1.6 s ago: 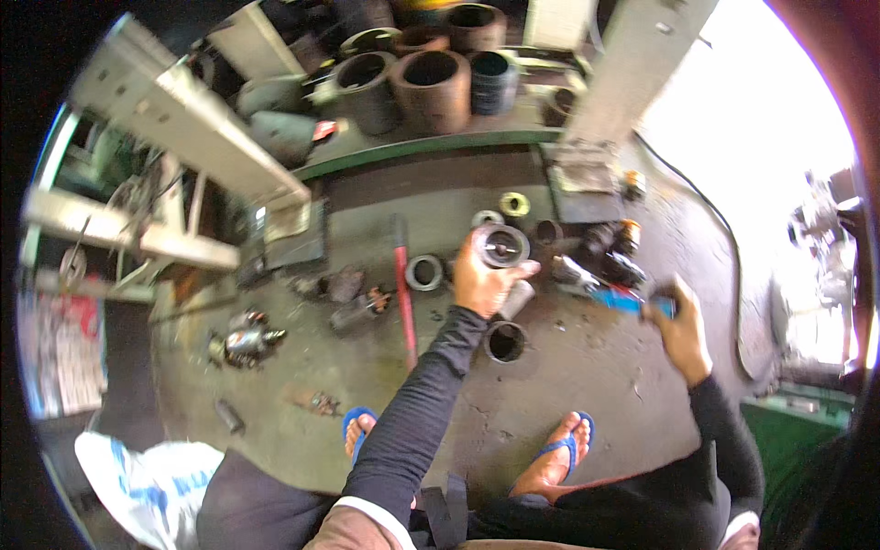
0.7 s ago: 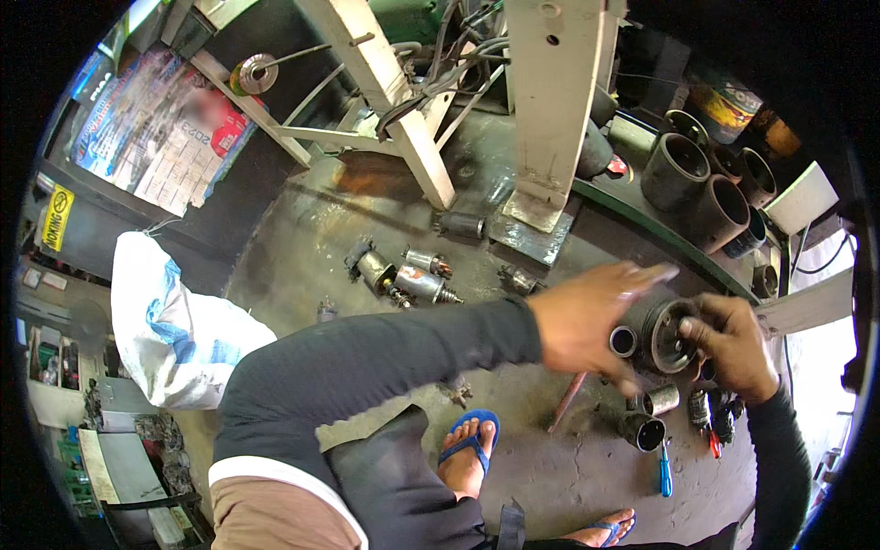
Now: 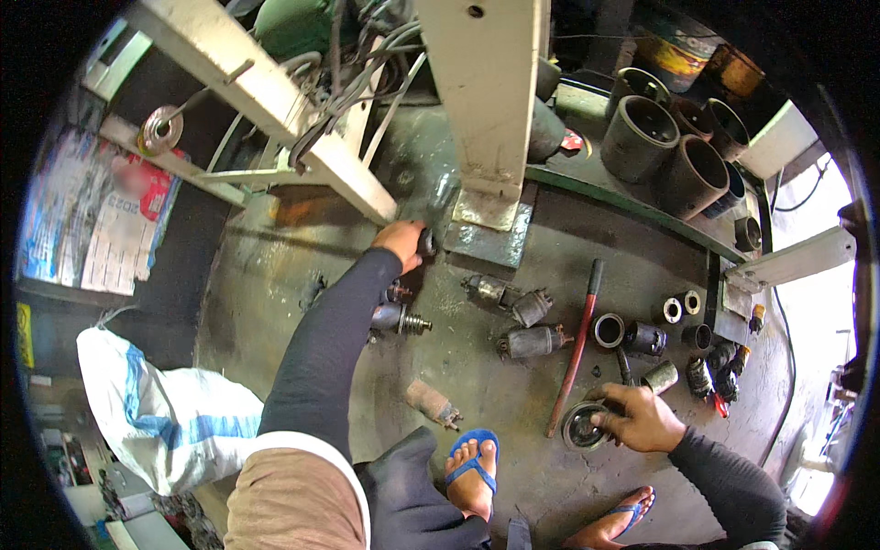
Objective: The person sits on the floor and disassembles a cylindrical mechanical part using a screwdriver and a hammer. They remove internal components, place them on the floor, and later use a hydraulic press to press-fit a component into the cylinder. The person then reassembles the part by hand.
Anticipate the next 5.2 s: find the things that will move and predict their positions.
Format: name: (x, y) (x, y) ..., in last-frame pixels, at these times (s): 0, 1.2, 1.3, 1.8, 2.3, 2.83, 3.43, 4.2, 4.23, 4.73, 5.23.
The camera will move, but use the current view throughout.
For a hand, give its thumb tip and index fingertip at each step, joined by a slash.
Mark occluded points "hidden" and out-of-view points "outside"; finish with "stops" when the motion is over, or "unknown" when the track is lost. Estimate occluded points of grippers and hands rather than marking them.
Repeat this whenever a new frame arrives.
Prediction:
round metal cup fixture with two screws: (587, 425) (663, 401) (655, 392) (626, 390) (621, 397) (592, 442) (574, 444) stops
dark grey cylindrical solenoid: (424, 242) (476, 357) (461, 361) stops
silver solenoid body: (396, 291) (396, 291) (396, 291) (396, 291) (396, 291) (388, 275) (379, 248) (520, 393) (522, 393) (548, 413) (544, 408)
left hand: (416, 257)/(419, 228) (474, 369)/(477, 331) (454, 335)/(447, 302) (254, 347)/(246, 344) (337, 306)/(327, 290) (396, 289)/(386, 261) (390, 259)/(369, 240) (492, 370)/(502, 369) (491, 375)/(499, 367) (545, 426)/(544, 397) (544, 412)/(542, 382)
right hand: (595, 423)/(595, 399) (673, 394)/(672, 365) (664, 388)/(661, 363) (635, 384)/(633, 364) (629, 391)/(628, 373) (598, 440)/(599, 422) (581, 444)/(584, 425) (532, 414)/(549, 393) (532, 414)/(550, 393) (576, 406)/(584, 387) (710, 422)/(716, 405)

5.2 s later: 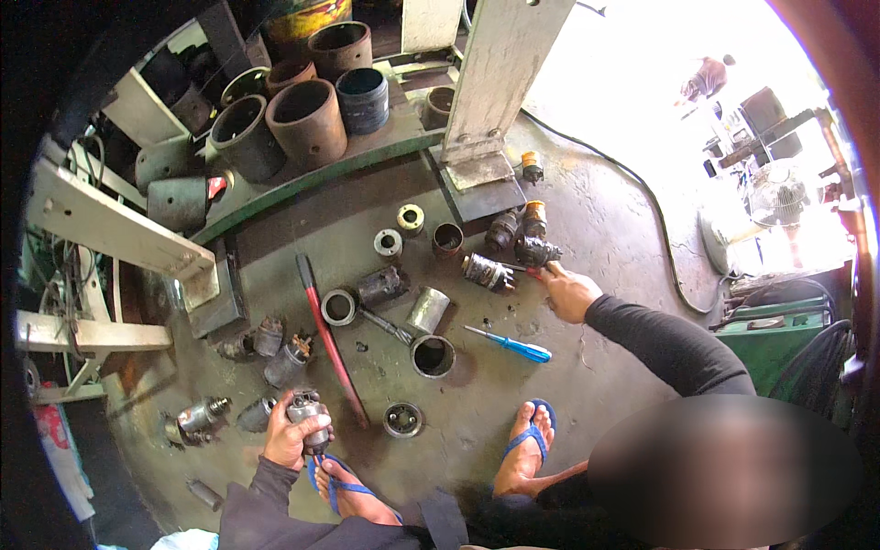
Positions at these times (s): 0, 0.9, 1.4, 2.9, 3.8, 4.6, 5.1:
red-handled screwdriver: (529, 269) (505, 330) (451, 277) (481, 264) (410, 271) (373, 365) (381, 388)
silver solenoid body: (309, 419) (321, 403) (305, 382) (287, 396) (295, 428) (285, 399) (289, 391)
silver cylindrical housing: (428, 311) (428, 311) (428, 311) (428, 311) (423, 256) stops
left hand: (322, 419)/(311, 395) (337, 399)/(325, 379) (333, 398)/(314, 379) (316, 413)/(297, 393) (328, 442)/(307, 422) (319, 418)/(294, 384) (318, 408)/(294, 373)
right hand: (550, 296)/(544, 276) (530, 340)/(536, 325) (475, 297)/(482, 277) (514, 273)/(507, 255) (433, 281)/(431, 265) (433, 378)/(401, 351) (433, 404)/(405, 379)

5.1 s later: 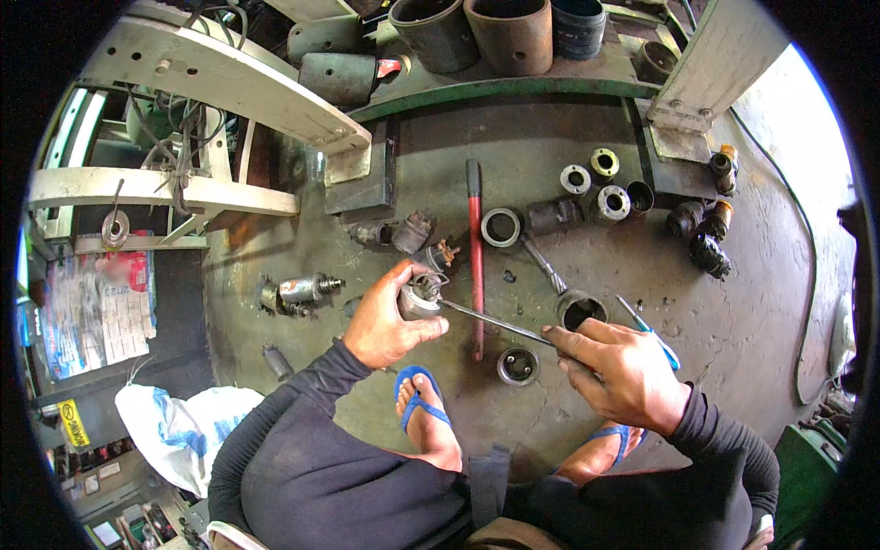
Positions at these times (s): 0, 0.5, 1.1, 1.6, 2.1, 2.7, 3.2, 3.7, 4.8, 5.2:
red-handled screwdriver: (527, 334) (531, 336) (508, 340) (494, 327) (532, 333) (519, 330) (507, 333) (503, 345) (518, 317) (530, 335)
silver solenoid body: (419, 298) (426, 304) (440, 297) (443, 285) (445, 297) (445, 292) (440, 293) (438, 297) (451, 297) (410, 273)
left hand: (444, 326)/(432, 281) (449, 335)/(433, 280) (441, 318)/(428, 280) (444, 304)/(432, 278) (459, 325)/(447, 303) (457, 316)/(440, 281) (443, 312)/(429, 274) (440, 318)/(425, 285) (461, 322)/(450, 287) (429, 290)/(414, 264)
right hand: (570, 372)/(554, 334) (582, 376)/(561, 339) (542, 390)/(531, 343) (516, 368)/(511, 335) (564, 369)/(545, 330) (552, 370)/(544, 339) (537, 372)/(532, 351) (522, 373)/(521, 365) (546, 342)/(536, 324) (560, 369)/(552, 337)

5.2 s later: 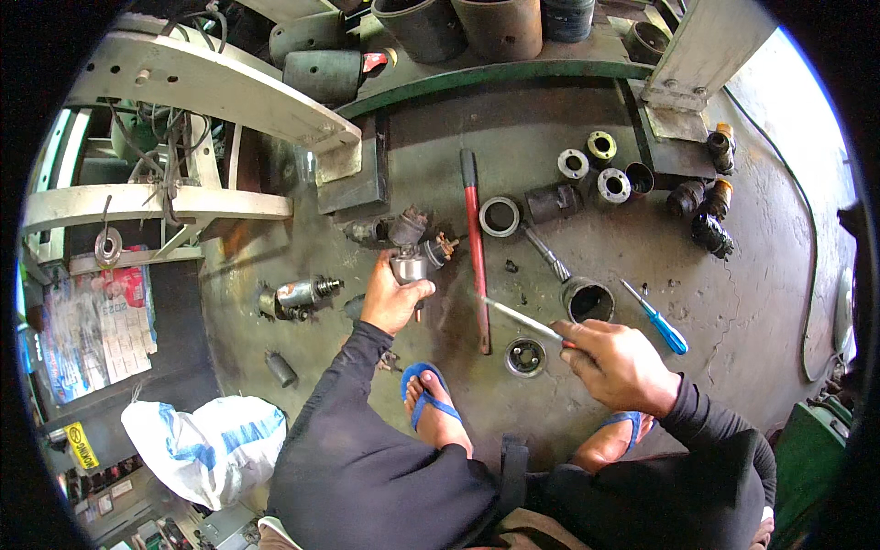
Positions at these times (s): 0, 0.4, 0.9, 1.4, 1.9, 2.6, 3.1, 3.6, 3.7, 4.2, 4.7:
red-handled screwdriver: (536, 326) (533, 329) (527, 325) (512, 331) (510, 331) (512, 341) (519, 335) (497, 327) (489, 322) (452, 318) (459, 332)
silver solenoid body: (408, 269) (445, 294) (449, 296) (442, 299) (441, 298) (436, 301) (440, 297) (448, 313) stops
left hand: (430, 286)/(412, 260) (462, 318)/(446, 292) (459, 313)/(442, 282) (447, 316)/(430, 289) (445, 317)/(427, 289) (440, 320)/(424, 292) (449, 319)/(436, 286) (466, 324)/(441, 291) (465, 323)/(440, 289) (464, 321)/(438, 282) (465, 319)/(436, 281)
right hand: (569, 359)/(559, 326) (571, 358)/(561, 334) (561, 359)/(551, 334) (534, 368)/(524, 341) (531, 368)/(518, 345) (525, 368)/(520, 359) (535, 367)/(529, 351) (531, 360)/(536, 353) (535, 364)/(538, 354) (521, 354)/(531, 347) (521, 358)/(515, 342)

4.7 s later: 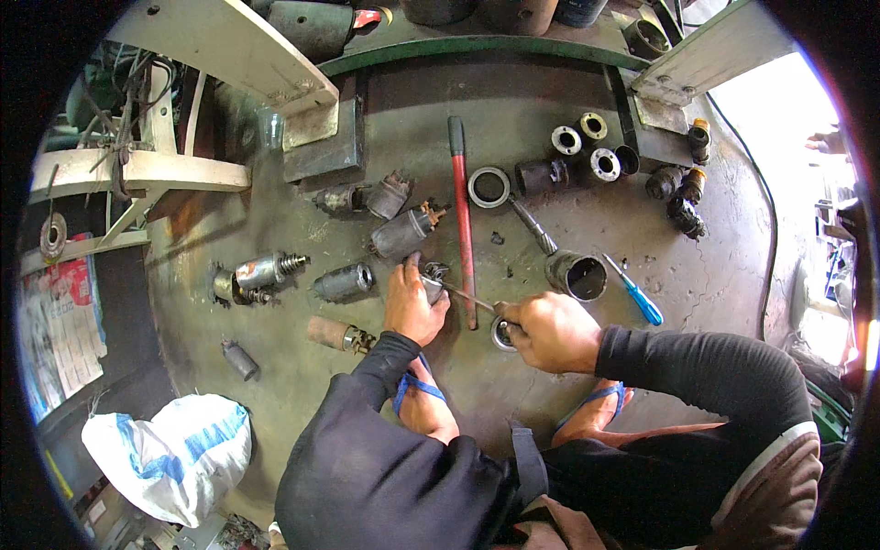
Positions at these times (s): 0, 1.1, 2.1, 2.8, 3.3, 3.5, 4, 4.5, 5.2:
round metal cup fixture with two screws: (503, 334) (503, 334) (503, 334) (503, 334) (508, 333) (503, 321) (452, 336) (460, 349) (461, 348)
red-handled screwdriver: (484, 305) (492, 314) (476, 212) (498, 295) (527, 302) stops
silver solenoid body: (430, 286) (420, 300) (416, 349) (403, 330) (427, 336) (435, 330) (427, 328) (432, 343) (436, 345)
small metal plunger: hidden (424, 284) (483, 286) (423, 292) stops
left hand: (443, 294)/(412, 254) (438, 312)/(412, 275) (438, 370)/(427, 336) (429, 355)/(418, 310) (456, 357)/(442, 320) (460, 353)/(448, 308) (462, 336)/(449, 292) (468, 342)/(463, 298) (483, 346)/(472, 302)
right hand: (517, 332)/(507, 316) (505, 341)/(509, 329) (488, 273)/(494, 268) (524, 320)/(526, 290) (520, 360)/(511, 308) (512, 354)/(506, 288) (453, 371)/(456, 284) (471, 392)/(466, 300) (475, 400)/(470, 309)

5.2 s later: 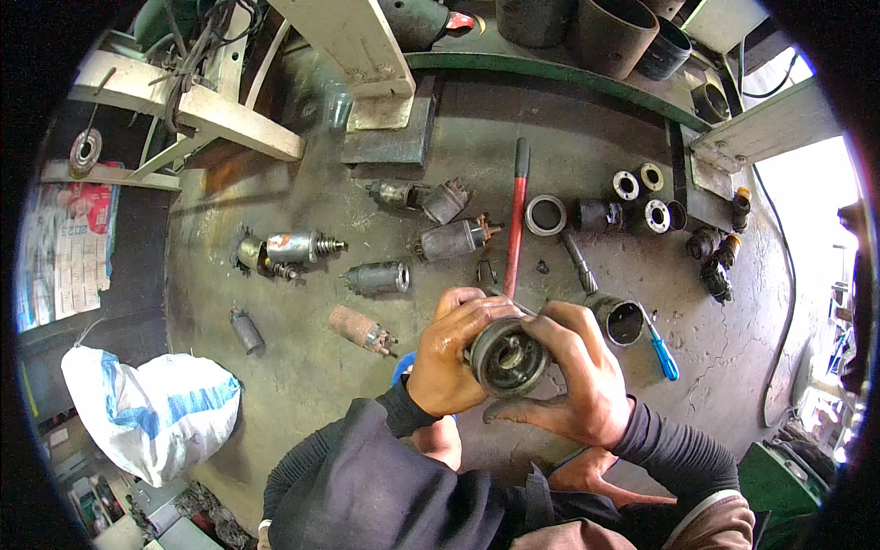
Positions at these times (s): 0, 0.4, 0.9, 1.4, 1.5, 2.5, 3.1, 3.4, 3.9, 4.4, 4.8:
round metal cup fixture with two screws: (509, 357) (473, 328) (621, 183) (733, 258) (722, 276) (679, 295) (672, 297) (672, 303) (669, 297) (679, 291) (689, 283)
blue-handled screwdriver: (661, 348) (661, 348) (652, 325) (658, 318) (691, 304) (788, 311) (806, 303) (808, 298) (807, 277) (783, 228) (787, 208)
silver solenoid body: (473, 352) (468, 329) (581, 245) hidden hidden (657, 297) (652, 298) (653, 303) (649, 296) (659, 293) (665, 283)
left hand: (519, 363)/(520, 316) (495, 364)/(491, 300) (565, 301)/(616, 161) (702, 309)/(708, 221) (688, 317)/(706, 237) (656, 319)/(670, 251) (659, 318)/(668, 258) (661, 329)/(667, 272) (657, 338)/(661, 270) (672, 345)/(673, 286) (681, 338)/(678, 263)
right hand: (505, 415)/(528, 319) (627, 412)/(628, 377) (637, 354)/(648, 327) (643, 348)/(647, 328) (670, 341)/(673, 323) (789, 349)/(798, 317) (799, 333)/(819, 271) (806, 316)/(811, 248) (801, 278)/(802, 215) (807, 197)/(803, 176) (830, 180)/(822, 163)

